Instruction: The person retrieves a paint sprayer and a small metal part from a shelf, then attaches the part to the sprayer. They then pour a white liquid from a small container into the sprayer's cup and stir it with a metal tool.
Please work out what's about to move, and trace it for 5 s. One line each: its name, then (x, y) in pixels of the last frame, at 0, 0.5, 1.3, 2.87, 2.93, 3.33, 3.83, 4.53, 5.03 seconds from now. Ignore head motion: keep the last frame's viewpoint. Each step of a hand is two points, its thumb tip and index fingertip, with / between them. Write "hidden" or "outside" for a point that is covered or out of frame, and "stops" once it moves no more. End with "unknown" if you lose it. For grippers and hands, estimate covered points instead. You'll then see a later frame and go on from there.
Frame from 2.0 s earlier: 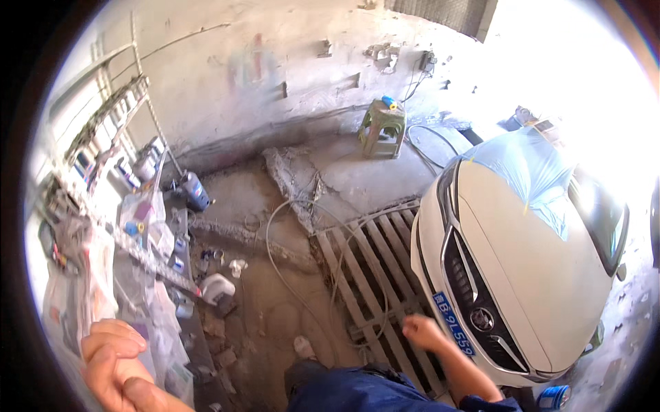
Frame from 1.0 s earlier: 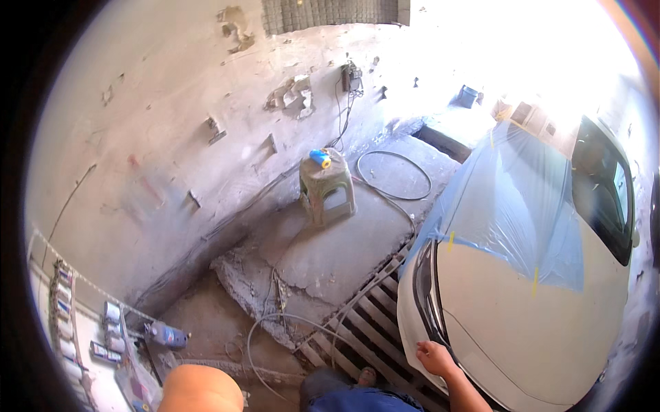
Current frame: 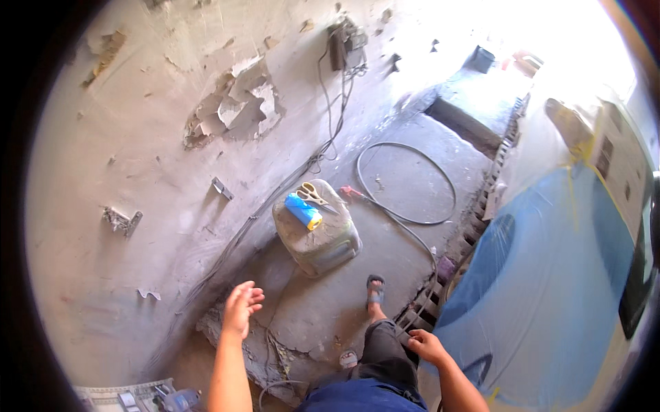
green plastic stool: (316, 229) (316, 229) (307, 252) (247, 333) (247, 333) (239, 336) stops
blue masking film roll: (302, 210) (302, 210) (272, 245) (206, 329) stops
cream-handled scissors: (315, 198) (315, 198) (283, 226) (209, 312) (209, 312) (209, 312) (209, 312) hidden hidden
grey air hose: (397, 216) (397, 216) (397, 216) (397, 216) (397, 216) (397, 216) (397, 216) (397, 216) (378, 217)
left hand: (248, 289)/(253, 284) (297, 242)/(282, 254) (274, 265)/(264, 275) (202, 339)/(193, 343) (203, 338)/(193, 342) (212, 341)/(213, 342) (299, 251)/(315, 252) (341, 209)/(341, 211) (347, 192)/(349, 193)
right hand: (410, 340)/(411, 333) (344, 206)/(352, 205) (307, 235)/(317, 225) (233, 320)/(246, 308) (234, 319)/(248, 308) (287, 304)/(299, 305) (284, 250)/(281, 232) (387, 241)/(387, 247) (379, 243)/(378, 249)

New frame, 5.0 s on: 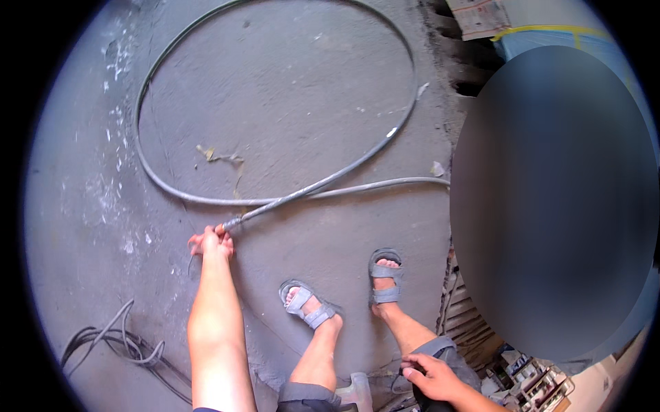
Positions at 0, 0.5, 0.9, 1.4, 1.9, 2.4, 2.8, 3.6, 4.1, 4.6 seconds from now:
orange air blow gun: (204, 239) outside hidden hidden hidden hidden outside outside outside outside
grey air hose: (294, 196) (518, 295) hidden hidden hidden outside outside outside outside outside
left hand: (213, 227)/(217, 228) outside unknown
right hand: (406, 372)/(405, 359) outside unknown

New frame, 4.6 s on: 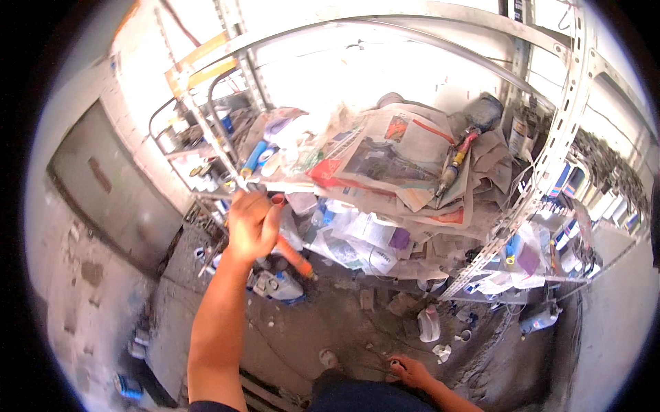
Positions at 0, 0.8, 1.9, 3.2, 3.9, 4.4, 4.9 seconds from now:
orange air blow gun: (283, 242) (342, 145) stops
grey air hose: (395, 365) (424, 369) (453, 384) (231, 321) (205, 289) (195, 282) (189, 292)
red paint spray gun with cup: (469, 139) (469, 139) (452, 118) (175, 245) (155, 269) (153, 278) (146, 285)
strip of white paper: hidden hidden hidden (207, 291) (181, 251) (174, 255) (162, 262)
left hand: (276, 210)/(266, 220) (423, 144)/(423, 140) (438, 133)/(428, 139) (186, 297)/(190, 290) (171, 312)/(173, 309) (172, 317)/(173, 314) (164, 321)/(166, 322)
right hand: (392, 366)/(390, 361) (349, 340)/(353, 336) (385, 352)/(384, 347) (213, 273)/(221, 271) (186, 252)/(191, 253) (178, 259)/(180, 260) (164, 268)/(166, 267)

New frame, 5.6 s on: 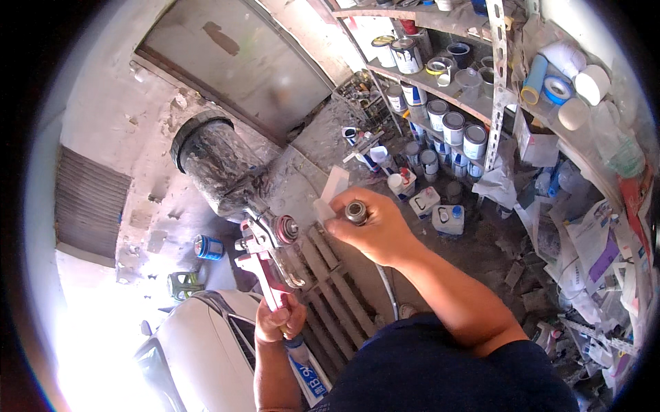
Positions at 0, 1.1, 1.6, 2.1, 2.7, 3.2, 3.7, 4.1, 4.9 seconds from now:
grey air hose: (390, 294) hidden (360, 305) (324, 287) (310, 287) (318, 284) (316, 292) (306, 297) (317, 297)
red paint spray gun with cup: (256, 237) (233, 255) (201, 207) (163, 204) (152, 209) (165, 221) (162, 230) (152, 231) (205, 236)
strip of white paper: (330, 196) (486, 251) (465, 272) stops
left hand: (282, 314)/(291, 304) (266, 319)/(272, 309) (257, 255)/(241, 238) (215, 220)/(195, 213) (197, 218)/(187, 213) (214, 228)/(201, 223) (203, 234)/(195, 231) (191, 235)/(182, 229) (253, 248)/(242, 246)
right hand: (328, 226)/(331, 215) (482, 255)/(489, 249) (349, 274)/(345, 257) (319, 290)/(316, 281) (307, 293)/(309, 279) (312, 293)/(315, 280) (307, 300)/(308, 283) (295, 301)/(294, 286) (311, 275)/(312, 255)

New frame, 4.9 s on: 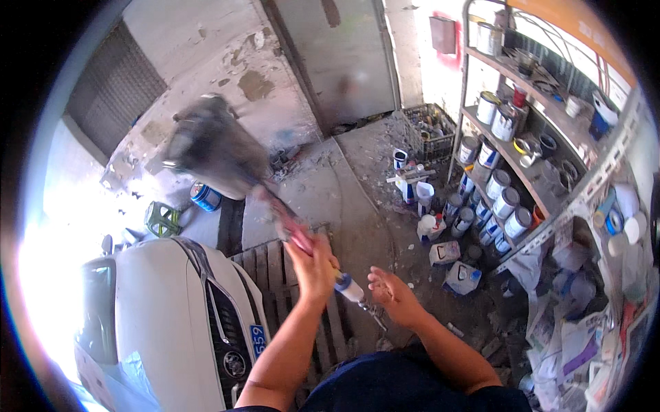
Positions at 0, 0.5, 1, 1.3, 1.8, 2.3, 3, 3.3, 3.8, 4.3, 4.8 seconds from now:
grey air hose: (377, 321) (421, 297) (408, 280) (381, 264) (340, 224) (321, 186) (332, 149) (328, 146) (304, 147) hidden hidden
red paint spray gun with cup: (263, 196) (365, 194) (347, 180) (337, 178) (319, 165) (319, 141) (316, 117) (293, 132) (278, 137) (279, 130) (286, 140)
left hand: (321, 239)/(305, 229) (396, 248)/(379, 225) (346, 262)/(333, 256) (324, 250)/(318, 245) (300, 212)/(301, 211) (301, 163)/(301, 163) (302, 141)/(304, 143) (290, 145)/(291, 147) (276, 144)/(277, 146) (285, 137)/(278, 138) (293, 148)/(290, 145)
right hand: (371, 293)/(372, 271) (371, 221)/(365, 219) (351, 201)/(353, 203) (338, 195)/(343, 198) (315, 180)/(318, 180) (314, 149)/(315, 155) (313, 125)/(316, 126) (294, 139)/(297, 140) (277, 142)/(281, 142) (279, 138)/(282, 142) (296, 124)/(295, 126)

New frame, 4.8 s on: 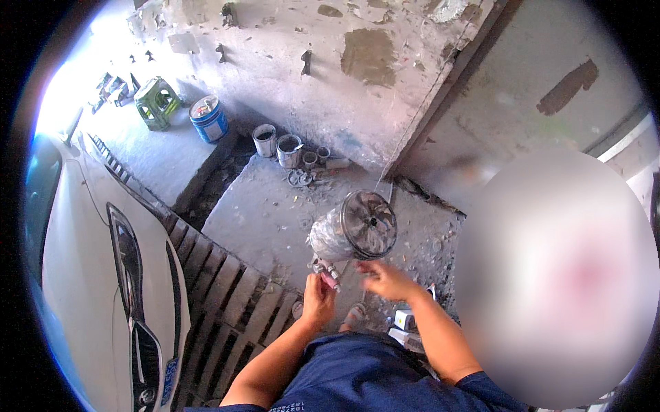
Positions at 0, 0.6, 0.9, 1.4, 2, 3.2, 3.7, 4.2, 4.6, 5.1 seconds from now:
grey air hose: hidden (282, 317) (286, 321) (286, 324) hidden hidden hidden hidden hidden (285, 237)
red paint spray gun with cup: (328, 257) (390, 294) (390, 299) (390, 312) (273, 282) (316, 275) (340, 269) (329, 264) (319, 241) (320, 211)
left hand: (328, 287)/(326, 279) (358, 313)/(363, 297) (359, 321)/(366, 305) (355, 330)/(362, 315) (299, 306)/(302, 311) (310, 301)/(306, 293) (331, 305)/(329, 299) (327, 288)/(301, 258) (337, 263)/(310, 217) (326, 229)/(312, 199)
right hand: (361, 284)/(359, 265) (385, 253)/(376, 254) (375, 270)/(368, 271) (374, 280)/(376, 279) (366, 261)/(364, 270) (345, 317)/(370, 220) (359, 260)/(385, 214) (357, 257)/(375, 213) (326, 242)/(350, 197) (323, 194)/(337, 191)

